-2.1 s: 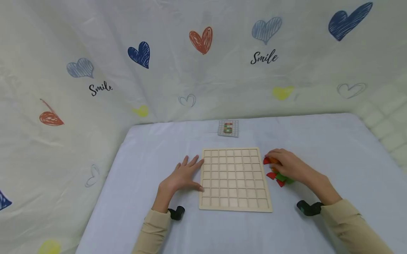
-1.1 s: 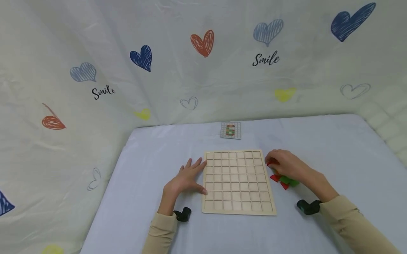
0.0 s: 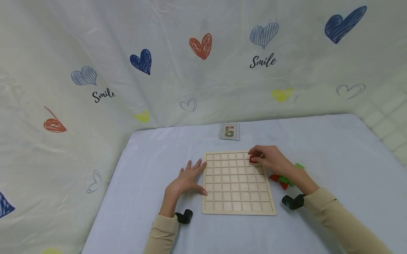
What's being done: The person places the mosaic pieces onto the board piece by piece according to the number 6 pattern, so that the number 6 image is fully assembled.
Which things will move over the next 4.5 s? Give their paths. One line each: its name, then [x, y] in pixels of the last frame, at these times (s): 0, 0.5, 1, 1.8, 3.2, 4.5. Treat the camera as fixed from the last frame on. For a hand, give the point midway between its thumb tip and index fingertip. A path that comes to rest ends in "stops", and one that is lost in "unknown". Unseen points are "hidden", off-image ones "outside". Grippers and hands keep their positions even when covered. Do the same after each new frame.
red quarter-circle tile: [252, 159] [242, 160] stops
right hand: [257, 159] [246, 159] [243, 160] [243, 162] [274, 165] [285, 166]

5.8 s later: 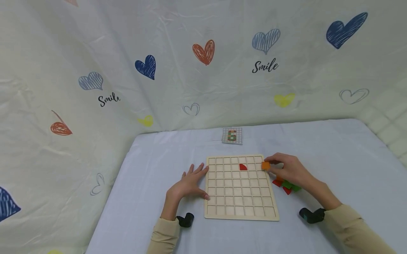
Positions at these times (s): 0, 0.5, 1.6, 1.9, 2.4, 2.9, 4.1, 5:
orange square tile: [265, 166] [255, 166] [238, 166] stops
right hand: [272, 167] [262, 167] [243, 166] [241, 167] [241, 168] [244, 167] [273, 167] [293, 165]

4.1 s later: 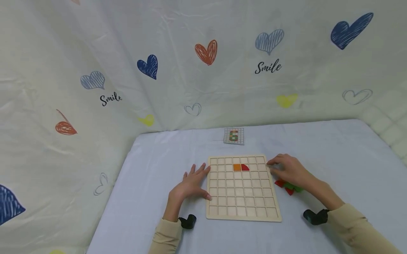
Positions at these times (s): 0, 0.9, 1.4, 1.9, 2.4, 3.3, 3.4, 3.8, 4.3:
red quarter-circle tile: [290, 168] [290, 168] [290, 167] [291, 168] [287, 167] [278, 164] [275, 165] [267, 165] [258, 165]
right hand: [275, 169] [296, 168] [295, 168] [295, 170] [291, 168] [282, 164] [280, 164] [274, 165] [265, 165]

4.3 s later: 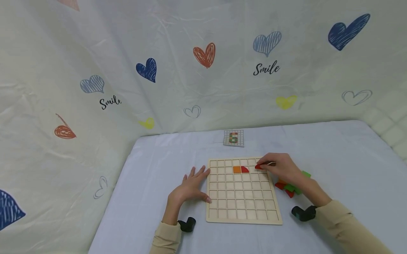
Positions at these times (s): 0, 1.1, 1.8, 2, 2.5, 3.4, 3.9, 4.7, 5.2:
red quarter-circle tile: [258, 167] [239, 168] [231, 170] stops
right hand: [265, 167] [246, 167] [236, 169] [235, 170] [235, 169] [237, 168] [249, 170] [270, 173] [282, 176]

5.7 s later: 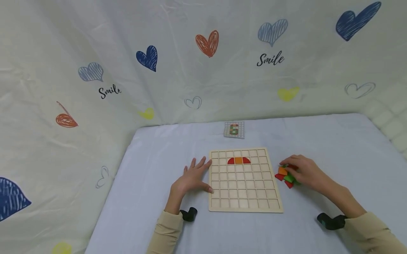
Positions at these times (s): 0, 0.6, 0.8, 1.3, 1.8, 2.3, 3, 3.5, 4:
green square tile: [286, 167] [285, 168] [286, 169] [285, 164] [282, 163] [276, 161] [267, 162] [260, 162] [250, 164]
right hand: [289, 169] [288, 171] [288, 171] [288, 166] [287, 163] [281, 162] [272, 161] [265, 163] [256, 165]

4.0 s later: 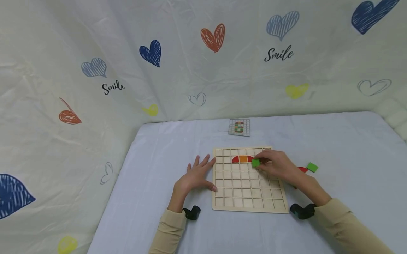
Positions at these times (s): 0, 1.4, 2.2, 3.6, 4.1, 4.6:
green square tile: [256, 163] [235, 167] stops
right hand: [261, 165] [240, 168] [242, 167] [282, 169] [285, 168] [286, 169]

